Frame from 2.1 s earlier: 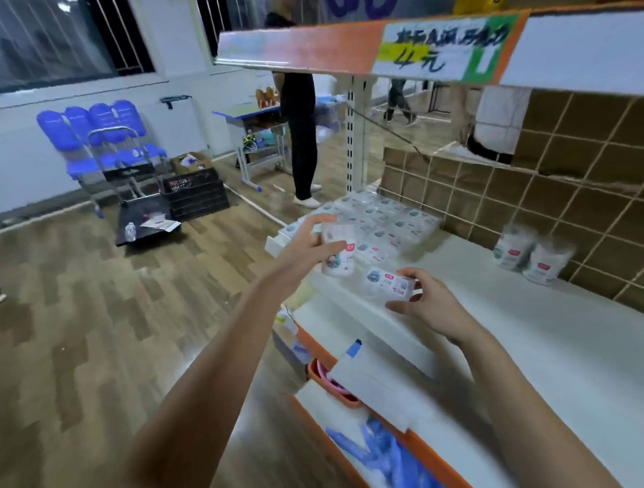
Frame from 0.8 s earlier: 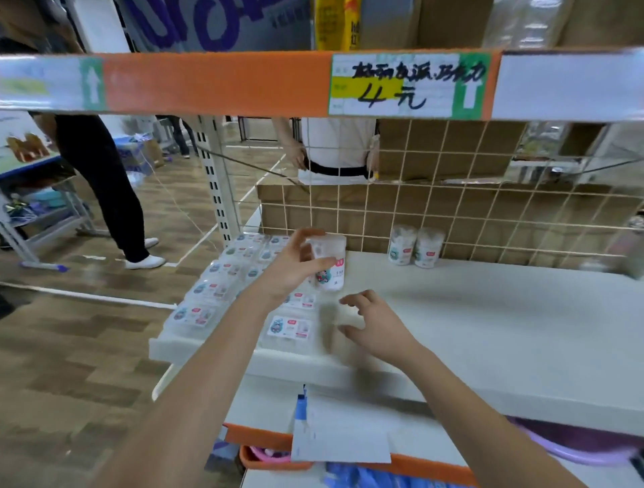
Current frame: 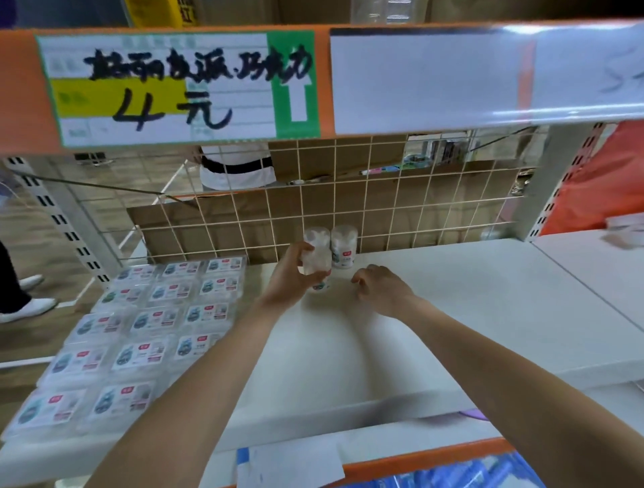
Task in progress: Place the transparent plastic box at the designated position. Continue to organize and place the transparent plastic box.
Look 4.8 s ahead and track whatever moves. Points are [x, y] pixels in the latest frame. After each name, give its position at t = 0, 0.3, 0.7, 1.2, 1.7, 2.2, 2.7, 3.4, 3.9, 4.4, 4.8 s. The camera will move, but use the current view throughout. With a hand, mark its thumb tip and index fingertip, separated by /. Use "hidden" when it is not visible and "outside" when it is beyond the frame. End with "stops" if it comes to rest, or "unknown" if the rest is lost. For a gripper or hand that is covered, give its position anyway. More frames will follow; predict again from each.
left hand: [330, 273]/[312, 249] [332, 275]/[316, 251] [330, 268]/[311, 244] [454, 295]/[442, 278] outside outside outside outside outside outside outside
right hand: [360, 286]/[354, 278] [359, 283]/[353, 281] [371, 282]/[363, 273] [490, 298]/[476, 275] outside outside outside outside outside outside outside

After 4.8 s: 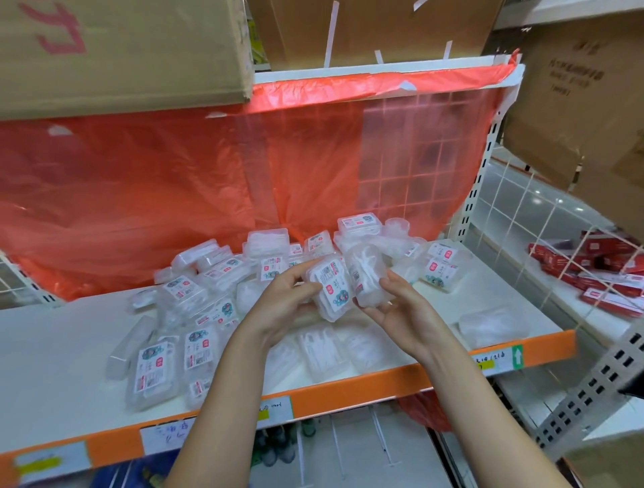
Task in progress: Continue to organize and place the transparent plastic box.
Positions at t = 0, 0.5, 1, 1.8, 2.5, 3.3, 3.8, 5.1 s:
flat clear plastic box: [331, 287] [251, 296] [16, 387] outside outside outside outside outside
round clear plastic jar: [367, 275] [312, 284] [86, 353] outside outside outside outside outside
left hand: [318, 287]/[330, 266] [243, 294]/[236, 270] [11, 426]/outside outside outside outside outside outside
right hand: [372, 280]/[362, 265] [324, 291]/[299, 278] [70, 376]/[96, 350] outside outside outside outside outside

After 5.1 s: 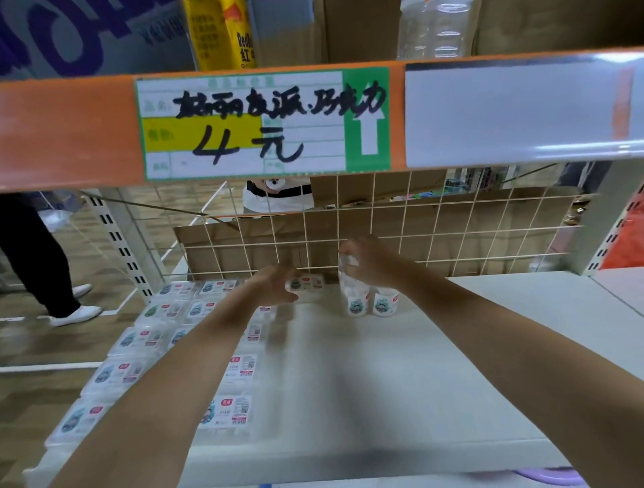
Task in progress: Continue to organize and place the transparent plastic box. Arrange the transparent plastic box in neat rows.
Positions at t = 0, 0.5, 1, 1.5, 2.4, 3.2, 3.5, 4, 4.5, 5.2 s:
left hand: [296, 294]/[298, 271] [290, 293]/[293, 274] [418, 267]/[418, 250] outside outside outside outside outside outside outside
right hand: [343, 262]/[343, 253] [339, 272]/[339, 259] [440, 262]/[434, 238] outside outside outside outside outside outside outside

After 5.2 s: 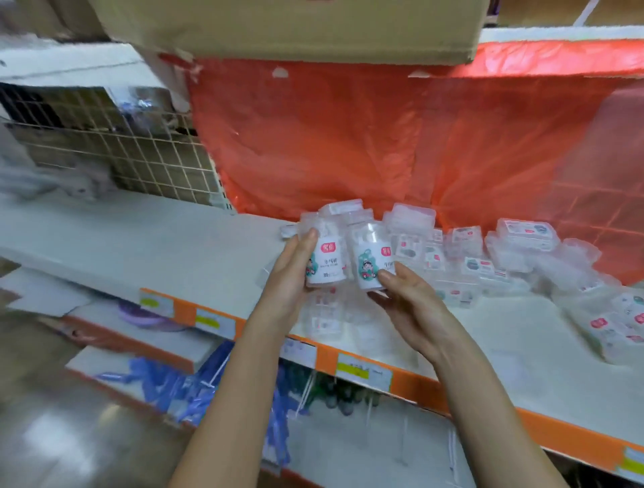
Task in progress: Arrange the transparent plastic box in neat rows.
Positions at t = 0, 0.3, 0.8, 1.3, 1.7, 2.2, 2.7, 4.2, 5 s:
round clear plastic jar: [325, 252] [151, 254] outside outside outside [30, 187] [42, 198] [48, 194] hidden
round clear plastic jar: [372, 256] [185, 249] outside outside [15, 177] [49, 186] [55, 198] [68, 200] hidden
left hand: [323, 230]/[328, 233] [145, 238]/[153, 240] outside outside outside [25, 185]/[42, 174] [37, 199]/[49, 187] [34, 188]/[51, 183] [107, 239]/[140, 227]
right hand: [380, 275]/[362, 260] [173, 271]/[195, 256] outside/[12, 246] outside [6, 192]/[23, 180] [34, 198]/[65, 189] [42, 208]/[69, 195] [61, 208]/[81, 198] [130, 248]/[154, 233]

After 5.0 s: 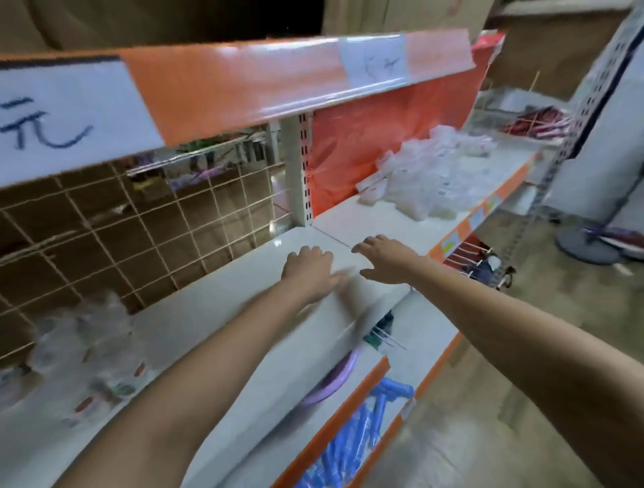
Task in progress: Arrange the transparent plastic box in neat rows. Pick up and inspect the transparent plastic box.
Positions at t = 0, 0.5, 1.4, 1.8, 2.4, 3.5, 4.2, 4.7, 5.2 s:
flat clear plastic box: hidden hidden hidden hidden [468, 158] [503, 136] [490, 190] [485, 304] [299, 461]
round clear plastic jar: hidden hidden [484, 145] [484, 145] [485, 146] [509, 131] [476, 179] [441, 263] [309, 360]
left hand: [349, 272]/[327, 257] [473, 206]/[454, 197] [472, 156]/[461, 151] [458, 159]/[456, 153] [455, 166]/[458, 147] [496, 155]/[487, 131] [490, 211]/[472, 188] [491, 326]/[467, 305] outside/[255, 479]
right hand: [359, 268]/[352, 244] [492, 209]/[488, 188] [504, 156]/[502, 145] [491, 148]/[489, 138] [489, 153]/[485, 142] [515, 140]/[494, 141] [498, 190]/[458, 193] [448, 275]/[437, 275] [332, 368]/[283, 374]

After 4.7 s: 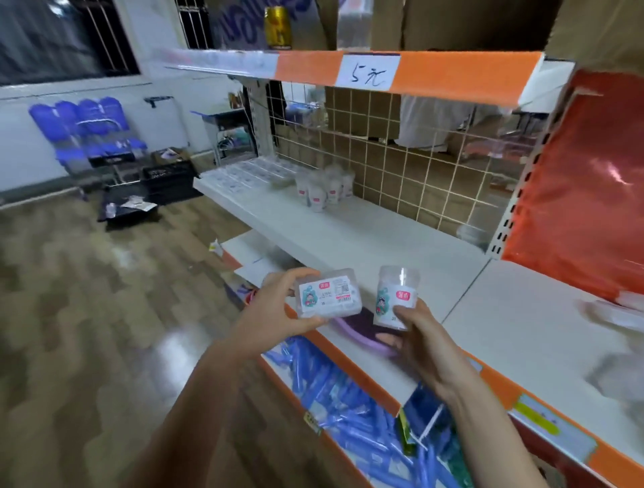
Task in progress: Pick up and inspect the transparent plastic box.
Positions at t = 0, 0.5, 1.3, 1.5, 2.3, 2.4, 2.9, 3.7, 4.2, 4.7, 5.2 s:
flat clear plastic box: [327, 295] [254, 223] [257, 179] [259, 179] [267, 182] [268, 181] [283, 177] [296, 178] [292, 177] hidden hidden
round clear plastic jar: [396, 298] [298, 224] [277, 183] [273, 182] [283, 193] [284, 194] [283, 193] [283, 193] [283, 193] hidden hidden
left hand: [324, 322]/[318, 272] [249, 241]/[248, 207] [253, 188]/[264, 168] [256, 188]/[270, 169] [265, 189]/[279, 175] [266, 189]/[280, 174] [279, 185]/[295, 171] [292, 185]/[305, 172] [303, 167]/[313, 160] [389, 226]/[408, 219] [605, 400]/outside
right hand: [392, 313]/[384, 298] [294, 234]/[295, 222] [274, 189]/[281, 182] [266, 188]/[279, 181] [279, 205]/[290, 194] [280, 206]/[291, 195] [295, 184]/[306, 181] [305, 168]/[315, 160] [315, 161]/[321, 156] [409, 236]/[427, 226] [635, 460]/outside

